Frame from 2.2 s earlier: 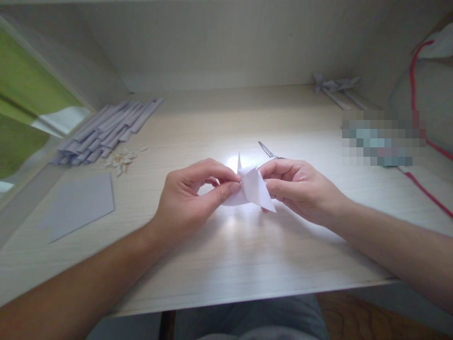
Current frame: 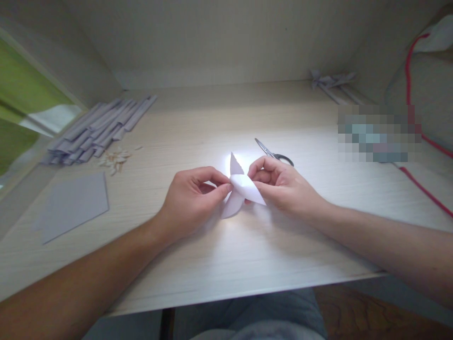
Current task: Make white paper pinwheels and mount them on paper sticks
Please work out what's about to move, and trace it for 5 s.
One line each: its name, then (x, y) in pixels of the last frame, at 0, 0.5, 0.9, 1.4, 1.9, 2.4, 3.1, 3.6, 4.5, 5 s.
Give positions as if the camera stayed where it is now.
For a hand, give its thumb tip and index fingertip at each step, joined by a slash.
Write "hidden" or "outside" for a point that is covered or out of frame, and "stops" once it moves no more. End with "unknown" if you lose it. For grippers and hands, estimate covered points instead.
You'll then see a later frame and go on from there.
right hand: (242, 190)/(251, 179) (242, 186)/(250, 178) (243, 185)/(250, 178) (240, 191)/(242, 186) (241, 183)/(241, 190) (241, 187)/(246, 194) (244, 188)/(248, 194) (243, 191)/(251, 195) (247, 181)/(253, 198) (243, 189)/(250, 195)

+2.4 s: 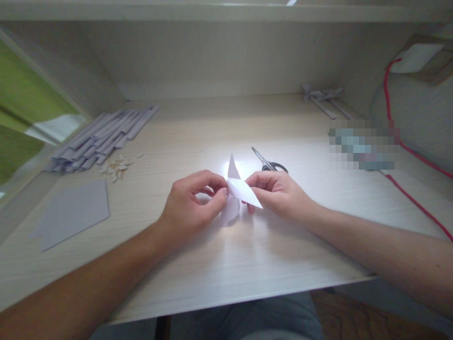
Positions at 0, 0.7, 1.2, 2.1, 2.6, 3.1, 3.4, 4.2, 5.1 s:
white paper pinwheel: (237, 189) (239, 191) (240, 191) (238, 192) (240, 191) (238, 188) (241, 195) (241, 197) (238, 204)
left hand: (225, 191)/(230, 192) (226, 193)/(233, 193) (227, 193)/(234, 193) (229, 192)/(232, 191) (230, 194)/(235, 194) (234, 194)/(239, 192) (238, 200)/(243, 195) (237, 200)/(244, 198) (243, 206)/(246, 203)
right hand: (239, 194)/(243, 200) (241, 195)/(246, 201) (240, 197)/(248, 201) (244, 188)/(250, 204) (241, 195)/(248, 202) (248, 191)/(256, 192) (245, 188)/(251, 185) (245, 189)/(246, 194) (242, 207)/(242, 198)

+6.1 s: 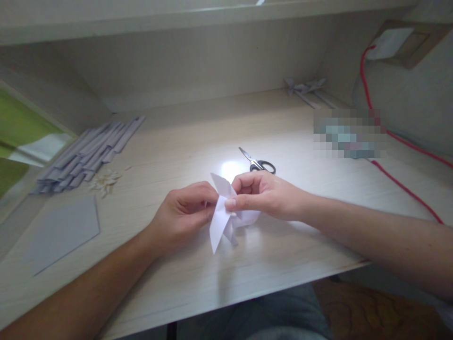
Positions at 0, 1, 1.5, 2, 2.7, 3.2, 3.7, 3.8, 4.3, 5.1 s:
white paper pinwheel: (226, 211) (225, 199) (227, 202) (223, 193) (221, 169) (255, 164) (232, 161) (224, 163) (218, 175) (225, 181)
left hand: (225, 210)/(232, 210) (225, 204)/(231, 195) (226, 206)/(234, 198) (219, 196)/(223, 194) (215, 179)/(217, 183) (245, 173)/(247, 177) (229, 171)/(229, 175) (219, 170)/(220, 173) (211, 179)/(216, 181) (214, 185)/(219, 188)
right hand: (226, 213)/(233, 206) (226, 205)/(227, 197) (226, 206)/(230, 199) (235, 173)/(238, 166) (264, 149)/(265, 147) (322, 138)/(341, 139) unknown

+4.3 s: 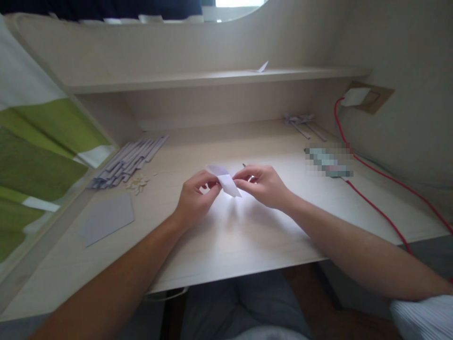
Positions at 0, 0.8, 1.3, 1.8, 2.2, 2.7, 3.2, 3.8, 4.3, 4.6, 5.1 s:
white paper pinwheel: (226, 181) (231, 187) (228, 187) (229, 188) (229, 188) (230, 192) (234, 186) (232, 186) stops
left hand: (221, 184)/(224, 186) (223, 189)/(226, 191) (221, 188)/(222, 190) (221, 190)/(225, 190) (222, 191)/(225, 192) (223, 190)/(225, 192) (226, 185)/(227, 186) (218, 180)/(221, 184) (221, 186)/(223, 178) stops
right hand: (234, 181)/(231, 182) (235, 186)/(233, 188) (231, 187)/(230, 191) (230, 190)/(232, 193) (228, 190)/(232, 196) (230, 193)/(233, 197) (232, 186)/(240, 193) (235, 184)/(237, 188) (236, 182)/(238, 187) (237, 184)/(237, 189) (240, 182)/(240, 188)

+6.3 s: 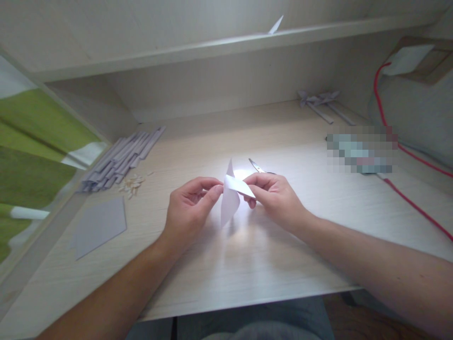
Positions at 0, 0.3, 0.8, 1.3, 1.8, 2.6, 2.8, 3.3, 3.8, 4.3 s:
white paper pinwheel: (233, 190) (234, 192) (234, 191) (236, 193) (235, 196) stops
left hand: (226, 188)/(224, 187) (225, 189)/(226, 187) (225, 190)/(225, 188) (225, 192)/(225, 191) (224, 194)/(225, 193) (226, 196)/(229, 196) stops
right hand: (242, 189)/(242, 197) (241, 188)/(240, 195) (240, 189)/(240, 197) (239, 187)/(245, 198) (236, 192)/(248, 207) (236, 195)/(245, 208) (235, 195)/(243, 205) (233, 196)/(234, 199) (232, 198)/(241, 206) (231, 201)/(236, 205)

